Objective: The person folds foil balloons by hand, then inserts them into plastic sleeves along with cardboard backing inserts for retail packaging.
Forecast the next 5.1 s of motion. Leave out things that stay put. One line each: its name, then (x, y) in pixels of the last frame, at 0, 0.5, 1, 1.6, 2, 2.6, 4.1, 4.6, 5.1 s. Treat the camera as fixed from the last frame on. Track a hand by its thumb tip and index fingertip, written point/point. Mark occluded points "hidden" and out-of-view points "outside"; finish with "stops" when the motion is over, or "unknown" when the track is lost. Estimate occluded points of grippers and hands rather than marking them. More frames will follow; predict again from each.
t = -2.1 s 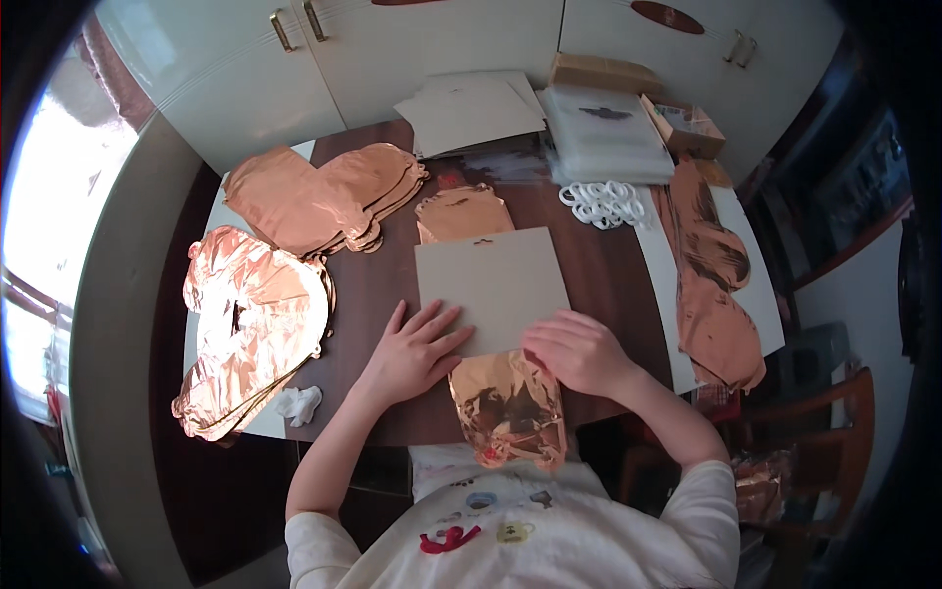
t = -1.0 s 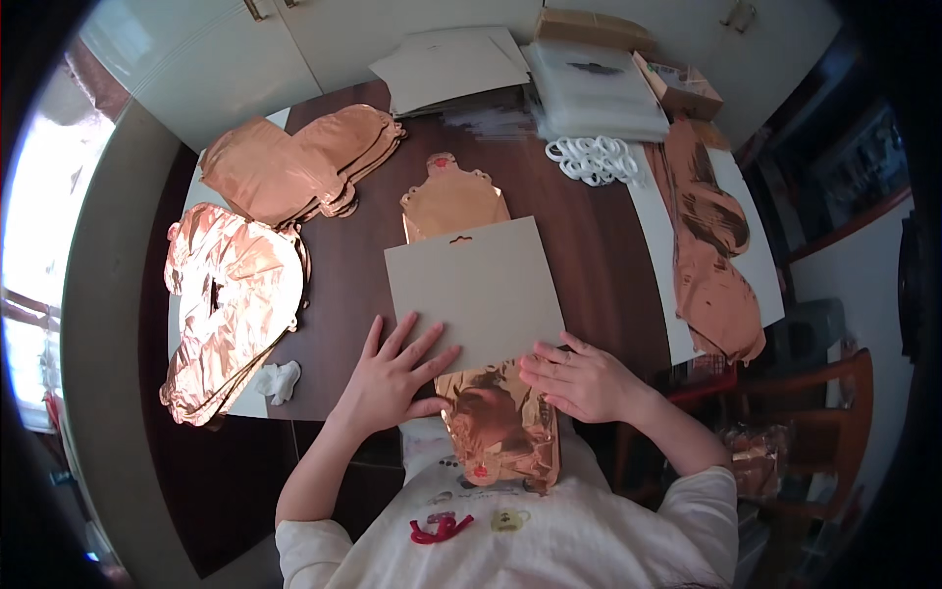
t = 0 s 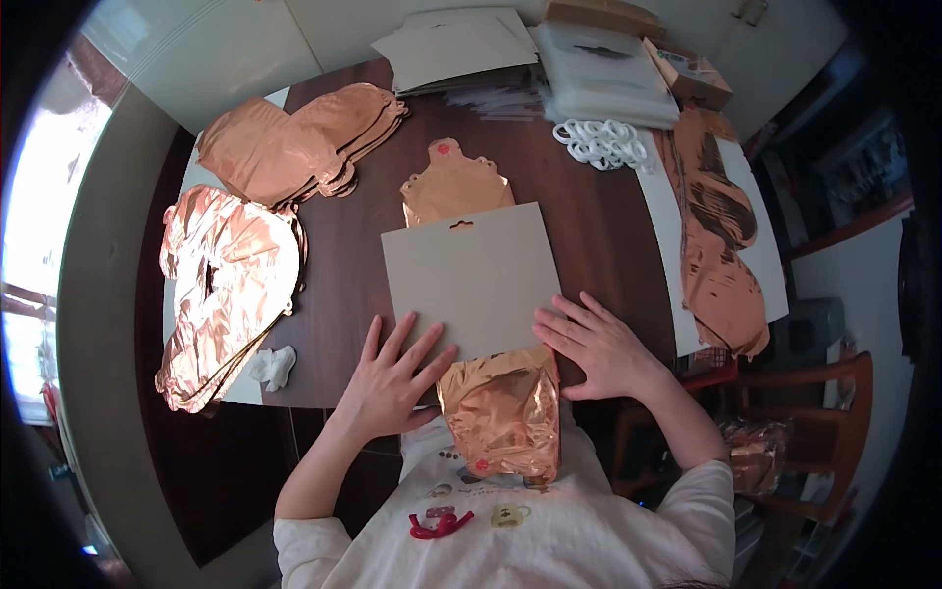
rose-gold foil balloon: (495, 386) (496, 388) (497, 396) (485, 313) (477, 280) (474, 278) (469, 290) stops
cardboard insert with FALL print: (471, 281) (472, 282) (473, 286) (464, 273) (403, 315) stops
left hand: (432, 411)/(453, 349) (435, 407)/(453, 347) (442, 395)/(450, 353) (438, 356)/(435, 349) (445, 345)/(432, 342) (444, 334)/(425, 335) (524, 432)/(510, 365) unknown
right hand: (564, 389)/(537, 327) (561, 387)/(537, 329) (555, 384)/(538, 336) (546, 337)/(547, 315) (533, 322)/(542, 296) (533, 314)/(532, 271) (539, 328)/(535, 293) (525, 370)/(551, 293) (537, 344)/(550, 293)

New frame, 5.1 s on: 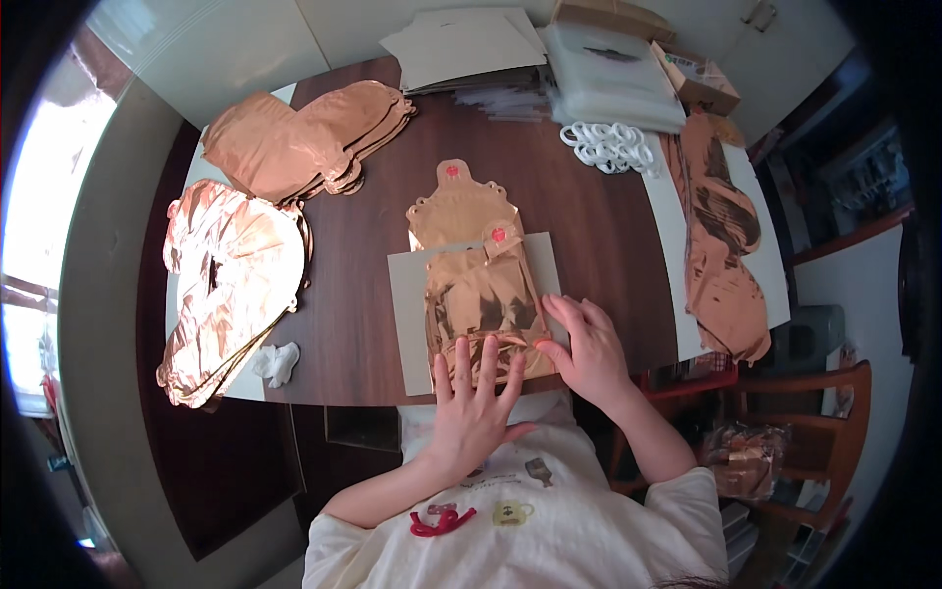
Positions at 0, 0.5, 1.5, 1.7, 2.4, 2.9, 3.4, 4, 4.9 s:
rose-gold foil balloon: (477, 286) (476, 284) (479, 284) (483, 284) (474, 289) (481, 284) (485, 283) (477, 277) (445, 217)
cardboard insert with FALL print: (408, 312) (408, 312) (408, 312) (408, 312) (408, 312) (408, 312) (407, 311) (516, 126) (529, 324)
left hand: (529, 428)/(519, 357) (531, 426)/(525, 355) (529, 426)/(529, 355) (530, 426)/(530, 354) (529, 426)/(519, 355) (529, 423)/(523, 354) (530, 423)/(528, 351) (527, 424)/(525, 349) (434, 401)/(387, 341)
right hand: (540, 345)/(555, 295) (530, 304)/(547, 250) (516, 251)/(510, 221) (523, 246)/(516, 217) (496, 293)/(494, 229) (515, 218)/(527, 197) (542, 222)/(536, 218) (703, 171)/(701, 159) (619, 380)/(622, 375)

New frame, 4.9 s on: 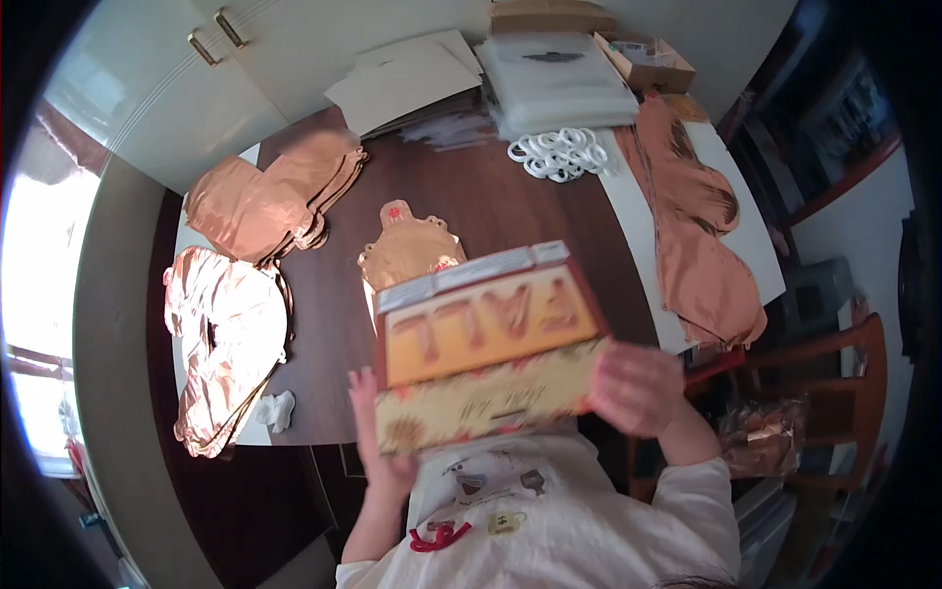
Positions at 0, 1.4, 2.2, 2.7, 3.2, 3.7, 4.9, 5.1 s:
rose-gold foil balloon: (409, 256) (413, 273) (416, 265) (412, 291) (437, 347) (434, 342) (447, 361) (447, 361)
cardboard insert with FALL print: (489, 350) (454, 372) (450, 362) (450, 362) (506, 382) (513, 381) (454, 436) (455, 438)
left hand: (421, 428)/(373, 378) (508, 431)/(498, 369) (514, 408)/(493, 343) (514, 407)/(493, 343) (514, 412)/(493, 349) (518, 411)/(488, 365) (430, 406)/(431, 356) (427, 406)/(432, 359)
right hand: (590, 393)/(589, 389) (469, 291)/(448, 257) (445, 248)/(445, 205) (452, 283)/(453, 273) (484, 333)/(468, 323) (483, 334)/(471, 326) (491, 360)/(489, 355) (495, 364)/(491, 357)

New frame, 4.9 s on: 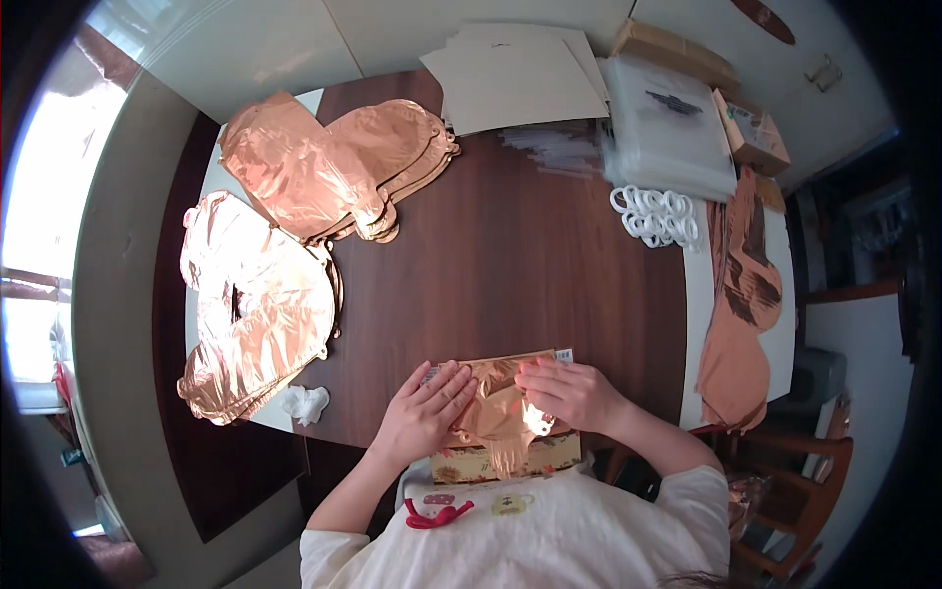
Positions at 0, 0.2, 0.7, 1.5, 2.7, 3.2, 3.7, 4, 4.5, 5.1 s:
rose-gold foil balloon: (499, 401) (499, 401) (498, 402) (508, 402) (518, 402) (544, 357) (543, 362) (522, 381) (522, 387) (519, 390)
cardboard insert with FALL print: (478, 456) (479, 458) (479, 456) (514, 453) (481, 458) (487, 454) (491, 455) (473, 456) (479, 460) (485, 456)
left hand: (460, 423)/(474, 379) (457, 422)/(474, 382) (457, 418)/(474, 381) (526, 425)/(495, 356) (528, 380)/(541, 330) (527, 375)/(550, 333) (521, 377)/(544, 335) (516, 383)/(539, 340) stops
right hand: (534, 398)/(533, 393) (536, 402)/(534, 395) (521, 403)/(513, 373) (531, 395)/(515, 369) (539, 409)/(545, 345) (356, 414)/(325, 395) (311, 405)/(305, 382) (493, 455)/(489, 418) (517, 449)/(514, 406) (515, 426)/(520, 401)

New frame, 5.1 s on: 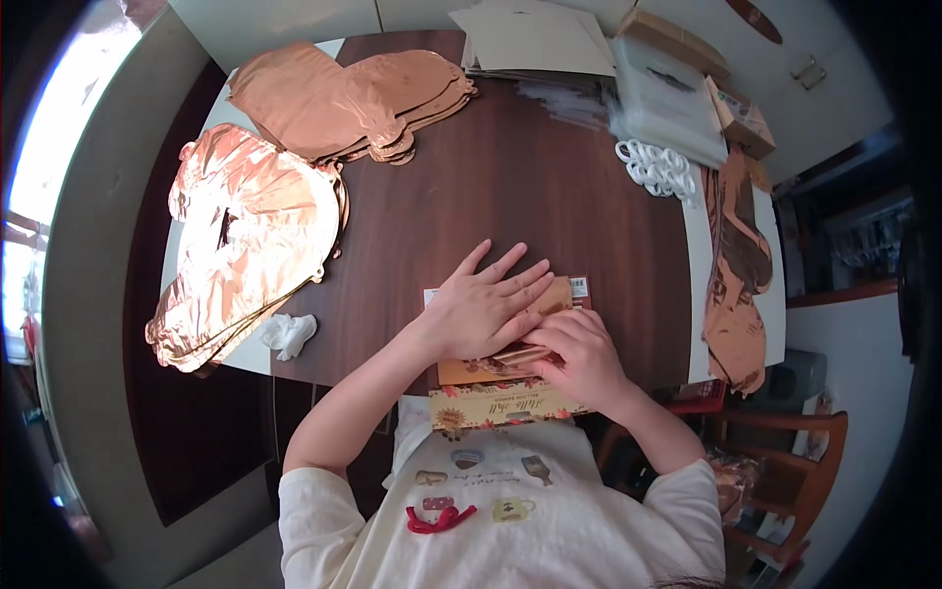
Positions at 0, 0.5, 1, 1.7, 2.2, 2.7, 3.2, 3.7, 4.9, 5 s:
rose-gold foil balloon: (530, 327) (531, 321) (530, 318) (530, 319) (532, 320) (532, 326) (524, 321) (524, 317) (508, 315) (507, 316)
cardboard insert with FALL print: (503, 386) (499, 386) (498, 387) (494, 387) (491, 387) (499, 383) (527, 382) stops
right hand: (524, 370)/(531, 339) (531, 358)/(525, 359) (528, 370)/(522, 366) (517, 370)/(516, 354) (514, 410)/(514, 368) (519, 420)/(518, 367) (554, 315)/(546, 283) (554, 314)/(551, 275) (535, 356)/(555, 274) (536, 356)/(554, 274)

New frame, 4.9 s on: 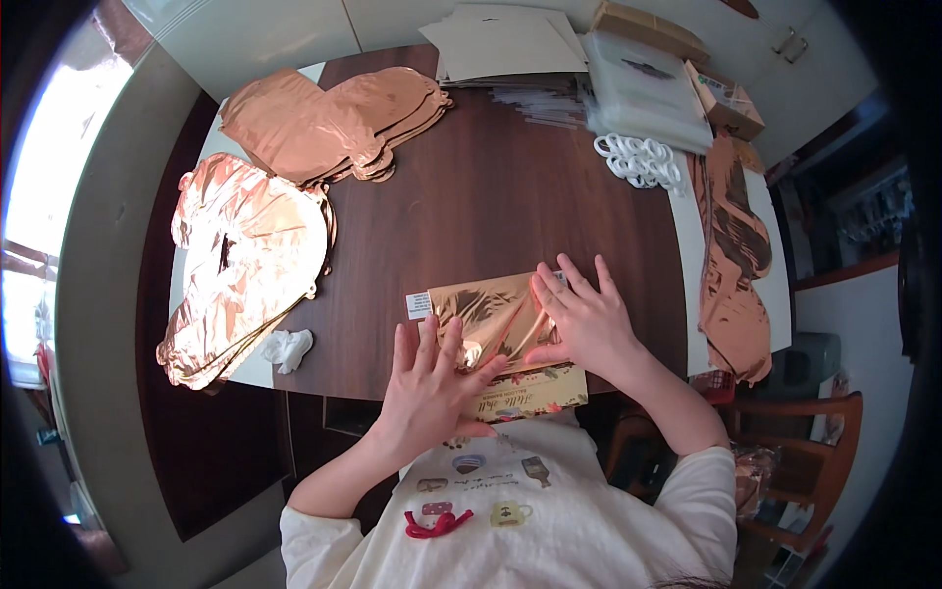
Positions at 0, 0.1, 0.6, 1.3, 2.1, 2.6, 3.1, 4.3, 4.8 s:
rose-gold foil balloon: (497, 320) (497, 320) (493, 319) (490, 319) (494, 324) (493, 322) (504, 324) (511, 339) (500, 347)
cardboard insert with FALL print: (512, 383) (512, 383) (512, 383) (512, 383) (512, 383) (512, 383) (512, 383) (617, 414) (692, 262)
left hand: (488, 433)/(508, 359) (485, 436)/(501, 360) (498, 428)/(487, 358) (504, 433)/(500, 362) (510, 391)/(497, 314) (506, 416)/(522, 347) (491, 343)/(486, 295) (521, 367)/(530, 308) (513, 410)/(529, 351)
right hand: (527, 358)/(541, 276) (529, 358)/(540, 275) (526, 359)/(540, 275) (523, 360)/(541, 276) (527, 365)/(539, 275) (521, 342)/(539, 275) (528, 352)/(544, 278) (663, 438)/(675, 435) (739, 303)/(747, 289)

